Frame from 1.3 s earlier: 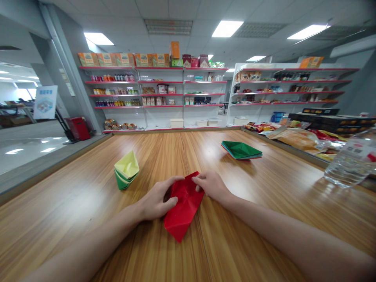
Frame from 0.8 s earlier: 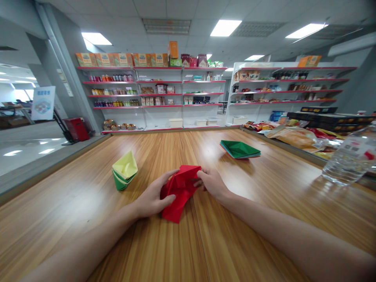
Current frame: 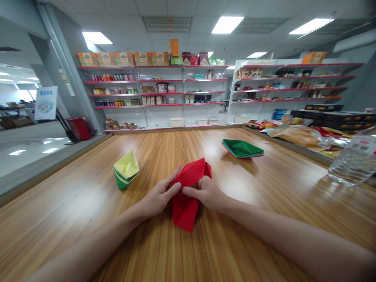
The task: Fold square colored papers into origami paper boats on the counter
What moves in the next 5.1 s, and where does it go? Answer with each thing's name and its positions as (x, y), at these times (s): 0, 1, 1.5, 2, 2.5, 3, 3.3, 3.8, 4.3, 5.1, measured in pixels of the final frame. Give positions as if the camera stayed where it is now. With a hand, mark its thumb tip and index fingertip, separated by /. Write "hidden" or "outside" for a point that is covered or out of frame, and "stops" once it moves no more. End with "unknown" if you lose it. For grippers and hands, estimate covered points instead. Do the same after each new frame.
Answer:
red origami paper: (189, 193) (186, 195) (183, 191) (177, 182) (177, 185) (178, 186) (182, 187) (189, 199) (193, 196) (191, 177)
left hand: (182, 184)/(185, 168) (185, 190)/(187, 186) (180, 184)/(183, 171) (164, 182)/(175, 173) (171, 175)/(173, 177) (176, 182)/(173, 175) (179, 185)/(180, 173) (169, 191)/(188, 189) (172, 196)/(184, 199) (174, 182)/(172, 167)
right hand: (184, 188)/(185, 193) (196, 192)/(187, 190) (183, 195)/(175, 178) (183, 192)/(183, 170) (187, 180)/(184, 175) (189, 183)/(192, 155) (189, 179)/(191, 170) (194, 174)/(191, 172) (201, 170)/(202, 171) (216, 153)/(216, 156)

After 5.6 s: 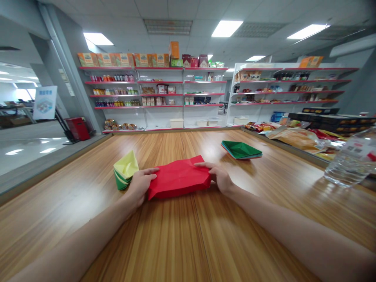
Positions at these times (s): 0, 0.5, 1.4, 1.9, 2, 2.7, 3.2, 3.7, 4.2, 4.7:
red origami paper: (179, 178) (176, 176) (169, 179) (178, 190) (178, 199) (172, 195) (178, 208) (181, 212) (187, 213) (191, 205)
stack of yellow and green paper boats: (125, 171) (122, 170) (120, 171) (121, 171) (121, 171) (115, 171) (89, 178) stops
left hand: (160, 176)/(161, 169) (146, 183)/(157, 169) (146, 162)/(147, 166) (154, 171)/(154, 172) (166, 184)/(161, 182) (150, 171)/(143, 153) (176, 209)/(176, 178) (172, 235)/(181, 183) (172, 192)/(167, 172) (174, 224)/(182, 184)
right hand: (209, 171)/(196, 165) (206, 177)/(193, 171) (196, 178)/(195, 161) (197, 176)/(196, 173) (195, 180)/(194, 179) (196, 198)/(186, 182) (187, 219)/(178, 194) (185, 199)/(181, 180) (187, 189)/(186, 173) (196, 176)/(203, 165)

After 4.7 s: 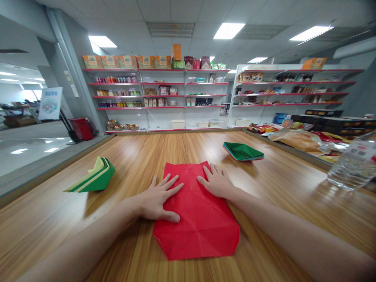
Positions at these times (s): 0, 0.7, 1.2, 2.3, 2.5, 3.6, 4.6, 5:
red origami paper: (193, 205) (182, 187) (182, 178) (176, 189) (177, 191) (187, 204) (182, 187) (183, 187)
left hand: (177, 223)/(184, 184) (166, 203)/(176, 187) unknown
right hand: (198, 177)/(205, 166) (204, 171)/(210, 157) (198, 177)/(196, 162) (182, 211)/(172, 199) (182, 211)/(173, 200) (192, 185)/(189, 172) (197, 178)/(195, 173) (194, 182)/(192, 170)

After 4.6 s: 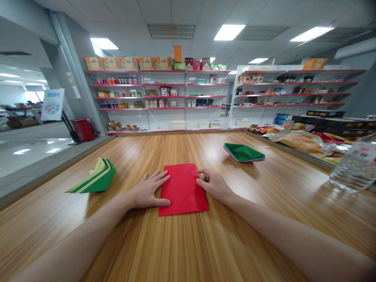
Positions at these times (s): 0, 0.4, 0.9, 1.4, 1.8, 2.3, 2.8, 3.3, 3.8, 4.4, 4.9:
red origami paper: (183, 189) (184, 188) (185, 190) (187, 192) (186, 188) (186, 191) (185, 195) (192, 201) (191, 196) stops
right hand: (198, 180)/(196, 174) (195, 183)/(193, 171) (195, 181)/(193, 173) (195, 181)/(192, 174) (198, 174)/(198, 170) (195, 185)/(192, 170) (190, 191)/(185, 177) (196, 182)/(195, 172) (195, 186)/(195, 176) (197, 185)/(199, 173) (194, 192)/(183, 175)

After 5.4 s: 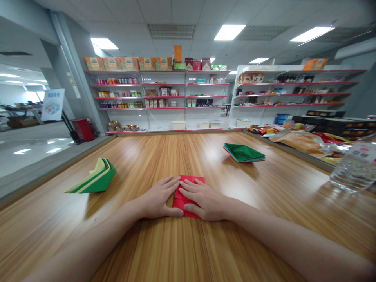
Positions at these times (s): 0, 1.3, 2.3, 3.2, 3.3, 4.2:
red origami paper: (188, 197) (190, 192) (191, 189) (181, 201) (181, 200) (183, 195)
left hand: (181, 216)/(184, 181) (182, 214)/(180, 184) (182, 191)/(182, 174) (172, 197)/(184, 189) (172, 199)/(184, 187) (178, 202)/(187, 192)
right hand: (185, 208)/(176, 191) (193, 186)/(198, 177) (194, 179)/(194, 169) (195, 211)/(176, 199) (192, 221)/(173, 208) (189, 185)/(190, 191)

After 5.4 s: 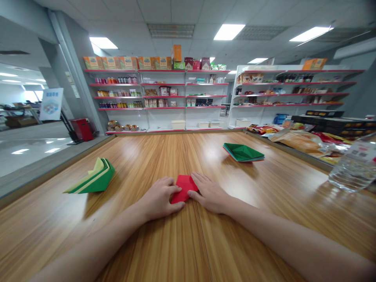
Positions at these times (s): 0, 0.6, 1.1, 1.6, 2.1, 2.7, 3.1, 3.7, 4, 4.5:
red origami paper: (184, 190) (182, 181) (182, 178) (180, 196) (179, 200) (178, 202) (178, 201) (180, 208) (179, 207) (175, 208)
left hand: (185, 205)/(184, 195) (171, 187)/(175, 187) (172, 185)/(178, 179) (169, 195)/(180, 192) (170, 194)/(177, 191) (170, 196)/(170, 171) (170, 196)/(171, 169) (171, 194)/(182, 191) (170, 195)/(182, 195) (173, 197)/(175, 200)
right hand: (188, 192)/(190, 175) (191, 186)/(195, 179) (198, 183)/(195, 175) (202, 188)/(189, 180) (203, 188)/(188, 181) (200, 184)/(186, 180) (196, 180)/(186, 174) (204, 187)/(190, 183) (206, 192)/(190, 185) (190, 206)/(182, 203)

